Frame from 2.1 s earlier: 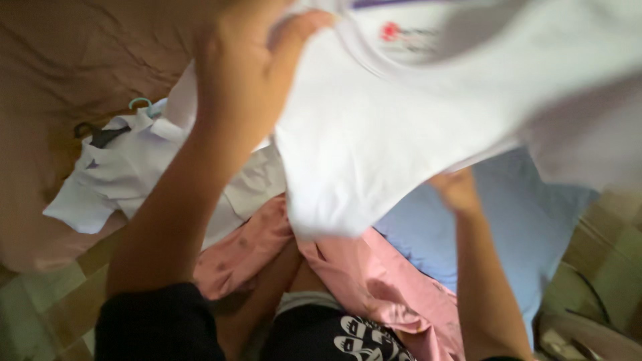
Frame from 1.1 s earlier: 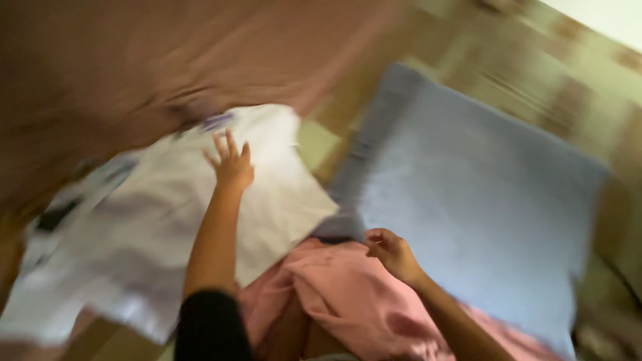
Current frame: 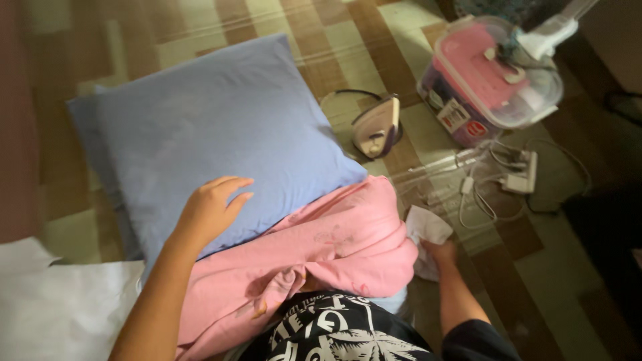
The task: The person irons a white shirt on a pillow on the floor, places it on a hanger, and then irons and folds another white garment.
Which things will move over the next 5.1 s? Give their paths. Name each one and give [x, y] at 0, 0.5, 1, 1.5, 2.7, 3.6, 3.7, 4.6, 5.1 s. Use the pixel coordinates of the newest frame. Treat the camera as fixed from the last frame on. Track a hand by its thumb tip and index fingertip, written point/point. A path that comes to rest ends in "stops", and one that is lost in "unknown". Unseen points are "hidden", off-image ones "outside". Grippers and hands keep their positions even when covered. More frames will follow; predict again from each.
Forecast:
small white tank top: [427, 231] [331, 166] [167, 226] [167, 226] [252, 180] [176, 157] [166, 166] [156, 175] [175, 222]
folded white garment: [425, 256] [347, 180] [282, 275] stops
left hand: [248, 194]/[248, 180] [165, 200]/[156, 187] [67, 298]/[45, 286] [90, 270]/[79, 251] [273, 206]/[254, 188] [88, 173]/[87, 173] [99, 175]/[89, 169] [148, 170]/[137, 129] [170, 222]/[174, 204]
right hand: [417, 236]/[448, 233] [344, 174]/[362, 145] [320, 186]/[322, 168] [310, 173]/[307, 156] [275, 186]/[270, 177] [234, 123]/[225, 108] [233, 126]/[229, 116] [236, 211]/[237, 175] [234, 217]/[215, 194]

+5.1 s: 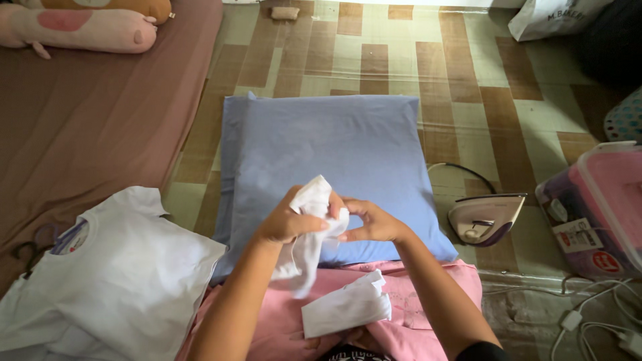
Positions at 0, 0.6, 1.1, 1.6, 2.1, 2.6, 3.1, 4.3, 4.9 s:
small white tank top: [311, 226] [315, 219] [350, 209] [336, 212] [335, 202] [336, 204] [335, 203] [333, 196] [332, 199]
cream and purple clothes iron: [485, 219] [485, 219] [485, 219] [485, 219] [485, 219] [485, 219] [485, 219] [326, 215] [331, 217]
left hand: [324, 227]/[331, 214] [297, 203]/[291, 186] [262, 200]/[257, 187] [280, 232]/[259, 221] [265, 236]/[248, 229] [318, 249]/[310, 239] [276, 239]/[258, 234] [260, 232]/[261, 234] [257, 230]/[260, 233]
right hand: [344, 239]/[334, 213] [366, 247]/[364, 238] [442, 180]/[441, 177] [382, 216]/[409, 195] [396, 230]/[414, 218] [397, 237]/[412, 225] [484, 228]/[514, 245] [319, 222]/[317, 209] [324, 223]/[324, 207]

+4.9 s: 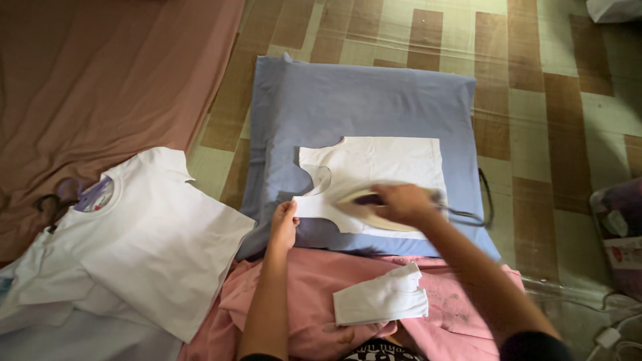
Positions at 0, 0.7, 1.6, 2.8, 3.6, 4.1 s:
cream and purple clothes iron: [386, 207] [432, 212] [424, 222] [354, 201] [384, 187] [425, 177]
left hand: [293, 202]/[295, 204] [295, 202]/[297, 204] [293, 203]/[297, 205] [290, 200]/[293, 201] [304, 159]/[306, 155] [305, 165]/[305, 153]
right hand: [373, 209]/[372, 191] [422, 205]/[422, 192] [415, 221]/[415, 206] [339, 204]/[340, 191] [367, 194]/[368, 183] [417, 174]/[421, 164]

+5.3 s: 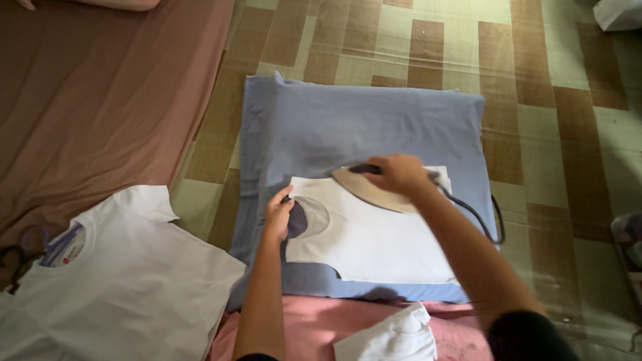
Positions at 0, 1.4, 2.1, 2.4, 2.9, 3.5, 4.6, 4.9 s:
cream and purple clothes iron: [383, 187] [396, 202] [332, 194] [374, 194] [428, 209] [423, 212] [418, 246] [456, 267]
left hand: [295, 200]/[293, 186] [290, 233]/[279, 234] [292, 249]/[290, 252] [289, 249]/[287, 251] [286, 248]/[288, 252] stops
right hand: [366, 176]/[369, 165] [381, 192]/[385, 180] [314, 190]/[316, 175] [359, 185]/[361, 175] [419, 206]/[417, 193] [415, 207]/[414, 193] [411, 250]/[407, 233] [452, 272]/[448, 252]

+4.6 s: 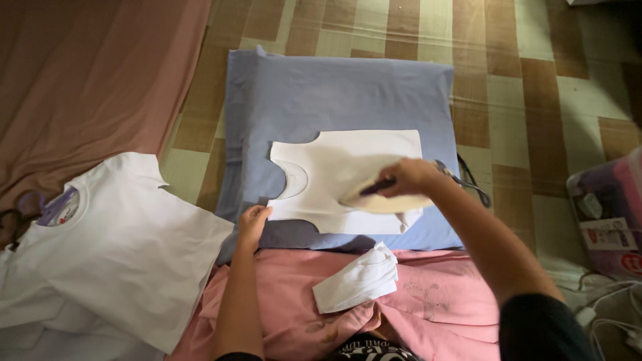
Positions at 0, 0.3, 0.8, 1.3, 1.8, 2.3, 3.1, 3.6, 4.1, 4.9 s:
cream and purple clothes iron: [389, 194] [422, 210] [321, 201] [405, 210] [347, 187] [419, 193] [388, 220] [501, 224] [519, 210] [515, 217]
left hand: [269, 208]/[270, 212] [269, 207]/[270, 212] [267, 206]/[269, 209] [272, 211]/[268, 210] [270, 214]/[269, 213] [268, 213]/[266, 214] [265, 215]/[265, 214] [265, 214]/[261, 213] [269, 216]/[261, 214] [275, 157]/[262, 155]
right hand: [382, 197]/[380, 184] [418, 214]/[416, 198] [307, 206]/[308, 191] [398, 209]/[398, 193] [331, 181]/[337, 169] [407, 177]/[415, 164] [376, 227]/[374, 207] [500, 217]/[509, 202] [523, 223]/[534, 220] [414, 155]/[418, 140]

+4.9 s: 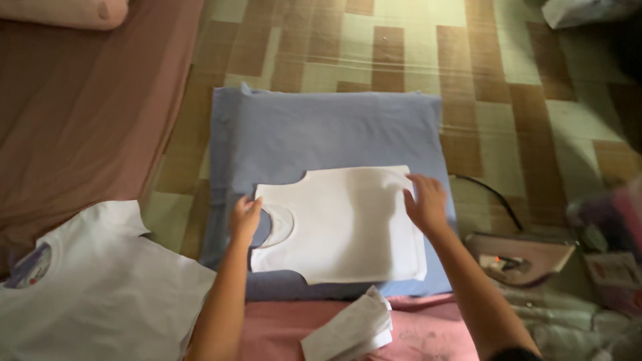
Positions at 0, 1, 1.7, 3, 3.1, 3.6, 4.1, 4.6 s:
small white tank top: [343, 225] [346, 149] [336, 222] [335, 220] [335, 216] [339, 207] [334, 215] [341, 204]
cream and purple clothes iron: [517, 258] [517, 258] [517, 258] [481, 235] [445, 242] [292, 248] [404, 256] [280, 243]
left hand: [261, 198]/[248, 195] [233, 170]/[234, 169] [239, 256]/[244, 255] [251, 250]/[249, 251] [250, 249]/[249, 250] [248, 251]/[248, 248] [249, 249]/[250, 247] [241, 247]/[245, 249]
right hand: [407, 193]/[409, 177] [456, 163]/[449, 162] [409, 272]/[413, 266] [491, 234]/[498, 220] [445, 238]/[439, 215] [280, 242]/[274, 223] [404, 252]/[396, 224] [266, 246]/[268, 226]

